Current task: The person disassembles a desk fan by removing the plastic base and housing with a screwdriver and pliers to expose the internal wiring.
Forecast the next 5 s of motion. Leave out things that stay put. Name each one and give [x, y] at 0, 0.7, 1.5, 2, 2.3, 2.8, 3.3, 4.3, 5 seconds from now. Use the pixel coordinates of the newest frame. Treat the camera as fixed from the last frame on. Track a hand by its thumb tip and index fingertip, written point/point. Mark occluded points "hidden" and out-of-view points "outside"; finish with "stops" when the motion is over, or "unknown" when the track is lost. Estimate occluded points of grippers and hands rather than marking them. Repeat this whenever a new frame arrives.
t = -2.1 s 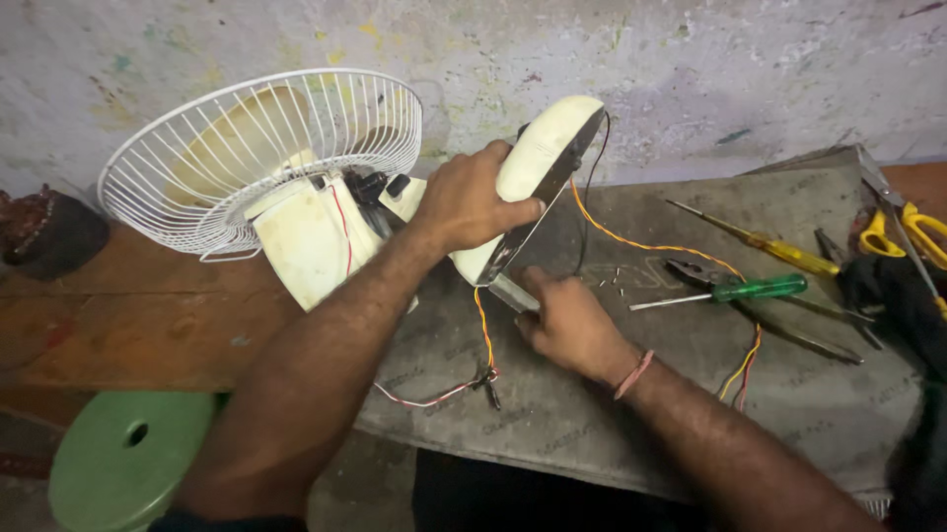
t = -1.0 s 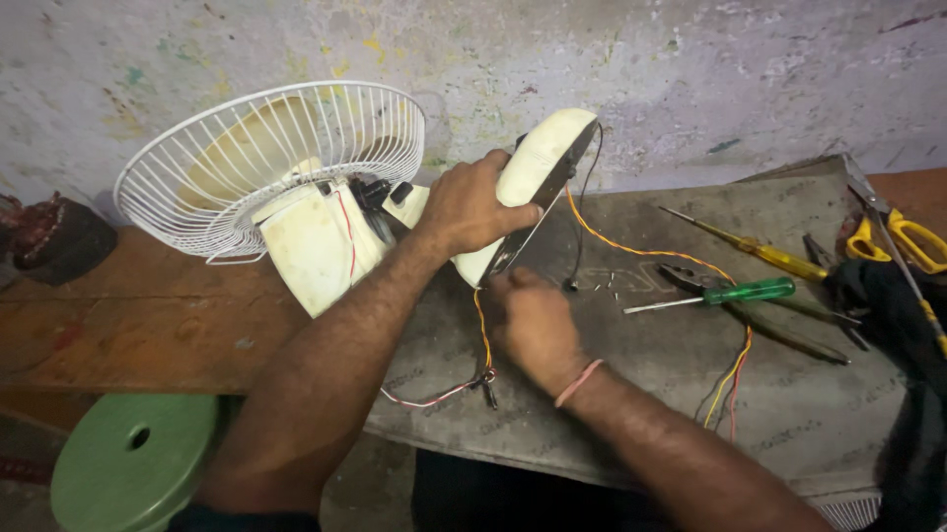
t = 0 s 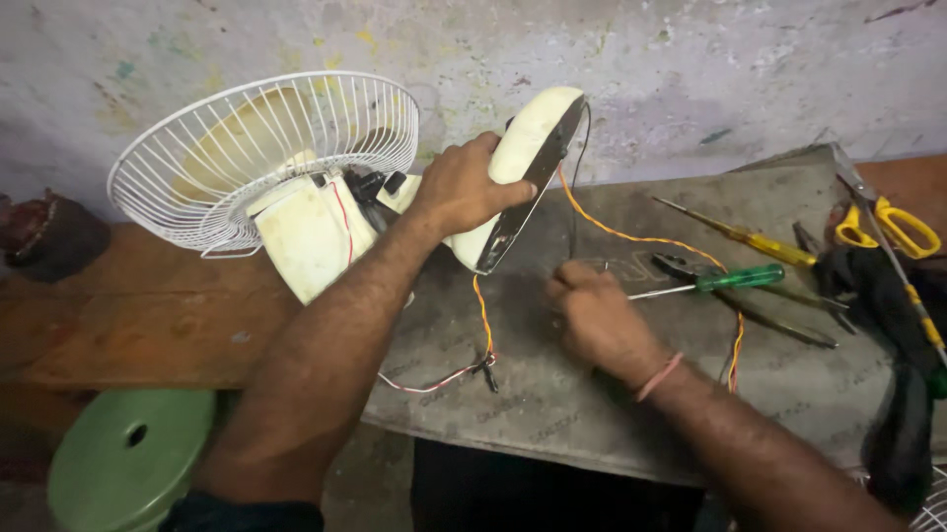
flat metal strip: hidden [625, 337] [625, 337] [590, 312] [569, 297] [534, 272] [517, 296] stops
right hand: [560, 316]/[550, 296] [492, 269]/[491, 283] [505, 289]/[523, 282] [587, 315]/[588, 288] [539, 288]/[548, 278] [544, 295]/[553, 294] [541, 310]/[536, 299] [535, 312]/[519, 297] [534, 310]/[519, 298]

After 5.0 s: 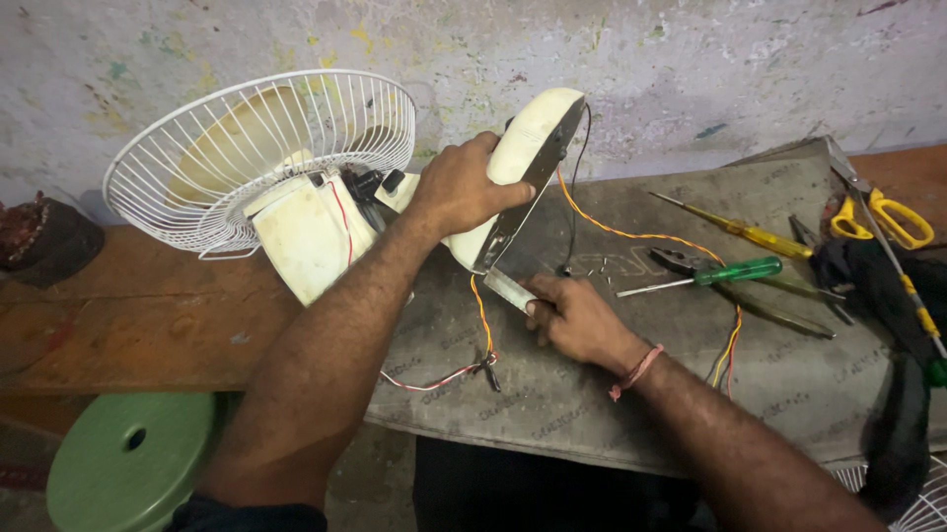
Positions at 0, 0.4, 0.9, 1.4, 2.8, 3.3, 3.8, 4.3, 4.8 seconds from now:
flat metal strip: [512, 291] [515, 291] [511, 288] [506, 277] [505, 279] [530, 254] [530, 246] stops
right hand: [533, 308]/[518, 297] [533, 307]/[520, 300] [539, 310]/[516, 282] [534, 323]/[516, 280] [519, 326]/[519, 283] [534, 280]/[544, 263] [534, 265]/[536, 239] [533, 258]/[535, 254] [532, 257]/[528, 247]

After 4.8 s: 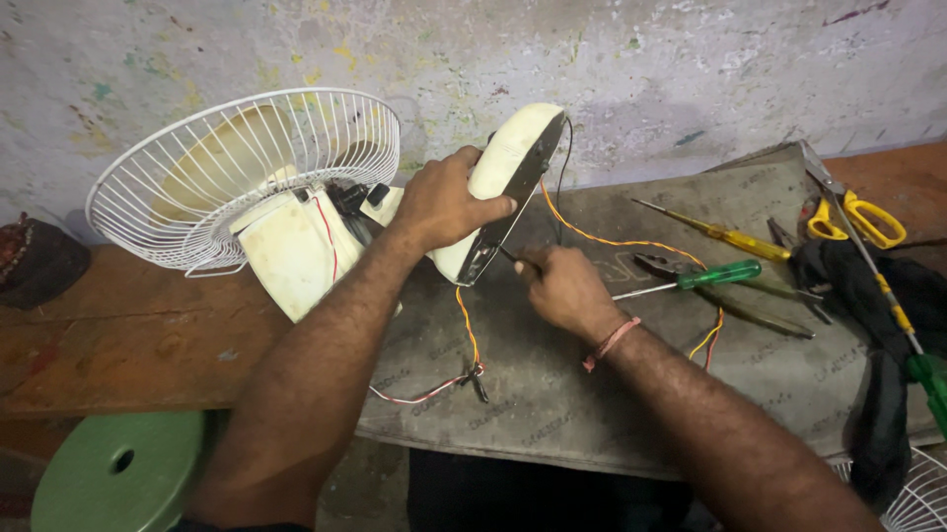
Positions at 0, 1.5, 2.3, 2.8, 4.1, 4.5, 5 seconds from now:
flat metal strip: [511, 256] [504, 250] hidden hidden [703, 230] stops
right hand: [519, 267]/[515, 257] [518, 276]/[514, 255] [503, 261]/[502, 253] [655, 200]/[650, 189] [503, 254]/[506, 263] [501, 256]/[506, 256] [497, 262]/[504, 256]

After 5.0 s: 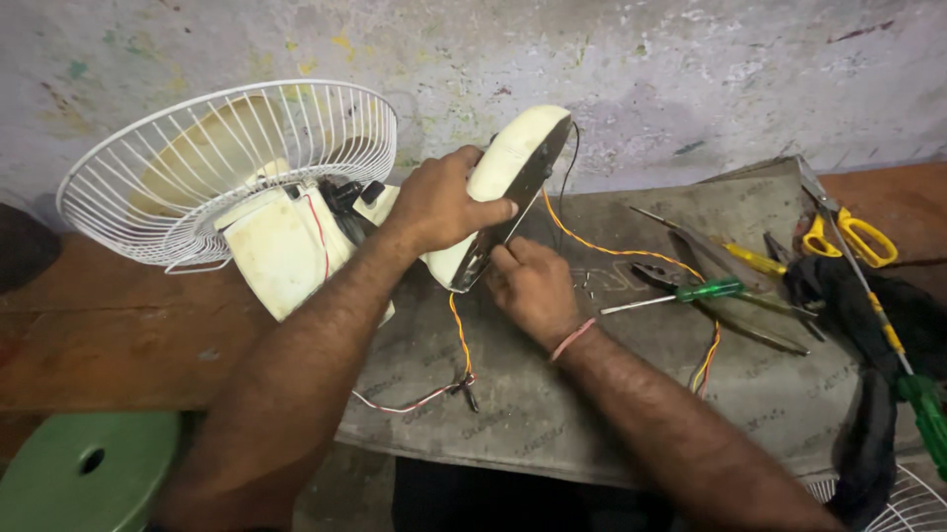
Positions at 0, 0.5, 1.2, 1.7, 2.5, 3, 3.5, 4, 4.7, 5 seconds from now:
right hand: [492, 268]/[500, 263] [502, 252]/[499, 267] [499, 252]/[496, 267] [498, 255]/[502, 262] [498, 255]/[500, 261] [507, 247]/[497, 257] [500, 258]/[504, 260] [499, 249]/[498, 261] [601, 268]/[602, 255] [717, 311]/[747, 291]

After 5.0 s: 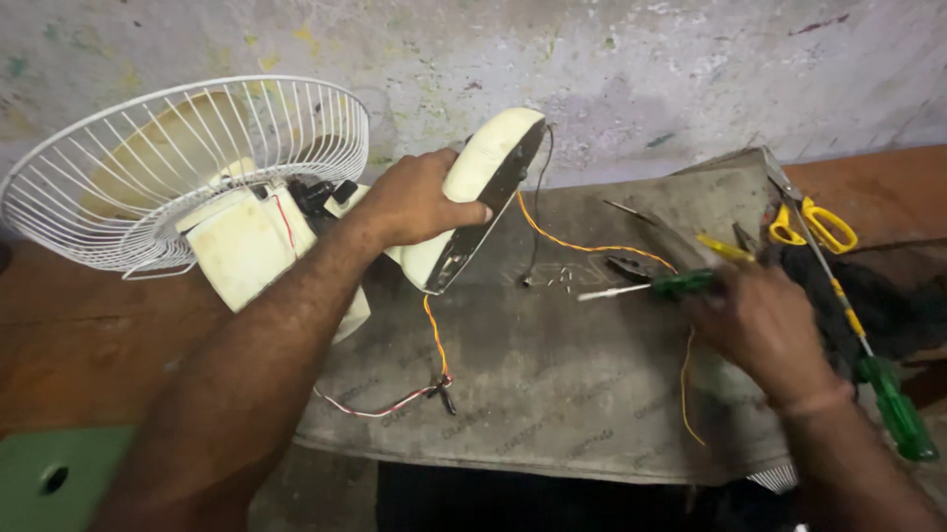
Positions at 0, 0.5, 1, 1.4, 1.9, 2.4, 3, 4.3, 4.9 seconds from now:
olive-handled combination pliers: [651, 279] [680, 291] [744, 257] [782, 163] hidden hidden [588, 285] [485, 354] [487, 342]
left hand: [482, 217]/[463, 173] [485, 224]/[461, 176] [479, 233]/[457, 187] [484, 234]/[459, 191] [485, 235]/[460, 192] [485, 235]/[461, 192] [483, 236]/[461, 194] [478, 231]/[457, 181] [478, 220]/[456, 173]
right hand: [687, 305]/[715, 284] [707, 330]/[690, 298] [759, 266]/[764, 260] [796, 272]/[801, 262] [822, 301]/[825, 284] [808, 339]/[810, 311] [615, 357]/[593, 339] [524, 374]/[503, 382] [514, 395]/[513, 369]

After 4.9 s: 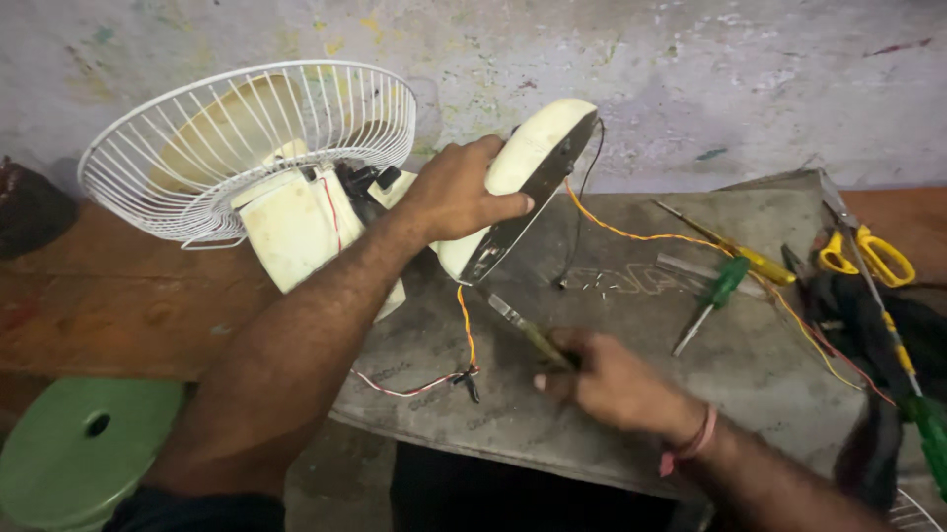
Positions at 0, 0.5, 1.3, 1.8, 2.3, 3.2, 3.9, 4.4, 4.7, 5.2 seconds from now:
olive-handled combination pliers: [525, 328] [530, 320] [579, 310] [735, 245] [752, 281] stops
left hand: [526, 207]/[507, 159] [524, 206]/[505, 164] [524, 204]/[502, 158] [526, 207]/[505, 161] [527, 212]/[503, 166] [531, 212]/[505, 166] [534, 212]/[507, 168] [535, 216]/[509, 171] [536, 218]/[510, 173] [537, 222]/[509, 183]
right hand: [544, 385]/[545, 360] [564, 372]/[558, 334] [600, 354]/[603, 321] [670, 297]/[684, 280] [480, 285]/[476, 294] [488, 286]/[482, 298] [493, 289]/[485, 303] [480, 295]/[488, 292] [484, 293]/[483, 294] [503, 307]/[508, 292]

